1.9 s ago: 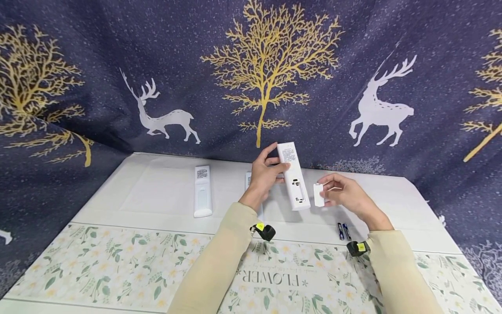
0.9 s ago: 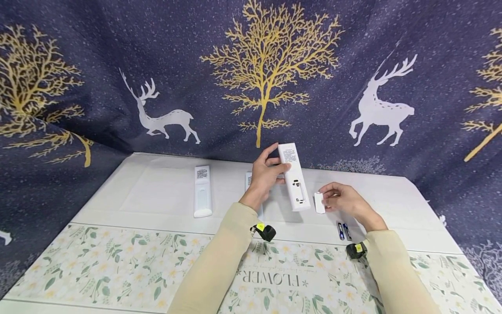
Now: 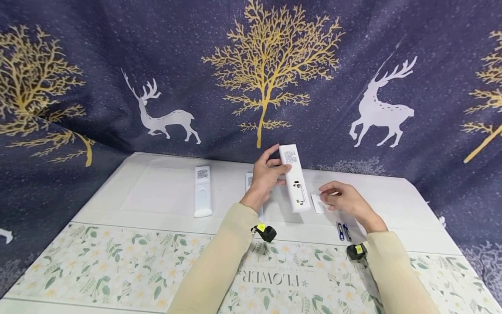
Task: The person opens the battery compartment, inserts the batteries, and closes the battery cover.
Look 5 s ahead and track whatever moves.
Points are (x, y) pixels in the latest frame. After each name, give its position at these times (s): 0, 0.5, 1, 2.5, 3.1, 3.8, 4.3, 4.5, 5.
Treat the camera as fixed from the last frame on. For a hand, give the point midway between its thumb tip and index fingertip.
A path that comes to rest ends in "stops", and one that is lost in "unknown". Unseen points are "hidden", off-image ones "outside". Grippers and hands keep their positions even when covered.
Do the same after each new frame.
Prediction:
blue battery: (340, 232) (340, 232) (340, 232) (342, 229) (341, 221) (338, 209) (331, 201) (326, 194) (302, 187)
right hand: (320, 194) (321, 193) (329, 200) (339, 230) (339, 214) (335, 201) (329, 197) (325, 193) (303, 190)

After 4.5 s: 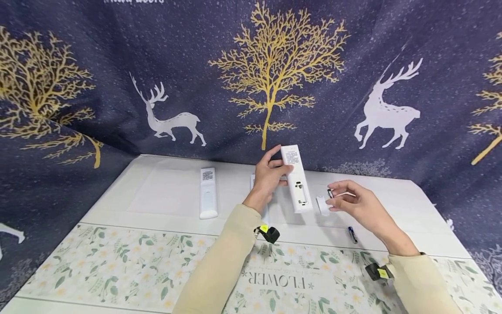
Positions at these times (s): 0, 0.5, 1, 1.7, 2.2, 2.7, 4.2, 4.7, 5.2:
blue battery: (331, 195) (307, 189) (305, 190) (304, 200) (301, 198) (301, 195) stops
right hand: (330, 195) (308, 191) (307, 196) (307, 202) (301, 205) (302, 201) (305, 186) stops

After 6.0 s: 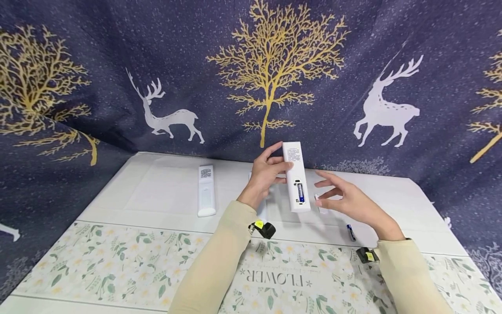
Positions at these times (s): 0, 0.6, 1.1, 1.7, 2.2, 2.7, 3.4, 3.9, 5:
blue battery: (351, 233) (351, 233) (351, 233) (350, 233) (350, 233) (343, 220) (331, 204) (319, 188) (300, 191)
right hand: (316, 186) (331, 198) (346, 221) (348, 235) (344, 232) (341, 217) (336, 201) (325, 183) (304, 179)

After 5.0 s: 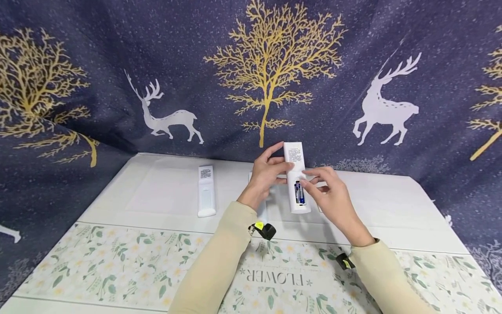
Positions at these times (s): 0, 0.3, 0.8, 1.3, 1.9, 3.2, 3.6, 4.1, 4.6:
right hand: (302, 178) (306, 170) (302, 172) (303, 172) (302, 173) (307, 170) (317, 167) (324, 178) (319, 195)

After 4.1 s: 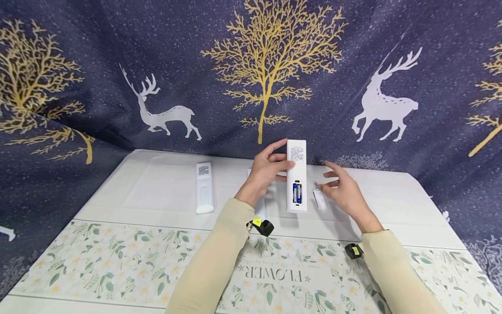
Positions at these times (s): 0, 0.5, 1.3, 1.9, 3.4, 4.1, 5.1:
white battery cover: (320, 199) (320, 199) (322, 198) (320, 196) (304, 185) (297, 191) (296, 191)
right hand: (323, 175) (318, 192) (319, 197) (318, 192) (305, 182) (298, 187) (300, 186)

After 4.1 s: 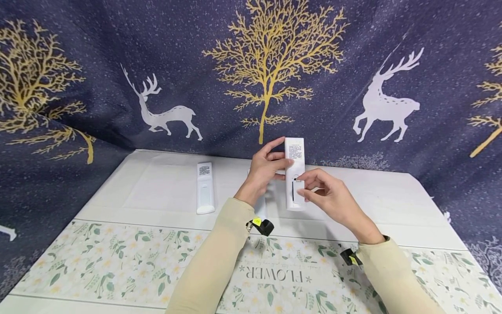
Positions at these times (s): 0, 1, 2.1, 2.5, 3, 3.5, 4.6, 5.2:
white remote control: (296, 174) (295, 174) (299, 175) (300, 175) (300, 176) (304, 176) (313, 191) (314, 200)
white battery cover: (299, 191) (298, 191) (301, 191) (301, 193) (301, 193) (305, 193) (314, 207) (316, 214)
left hand: (288, 149) (288, 149) (292, 150) (293, 151) (293, 150) (296, 153) (306, 170) (308, 180)
right hand: (299, 188) (301, 186) (306, 169) (306, 170) (306, 170) (310, 169) (317, 184) (317, 192)

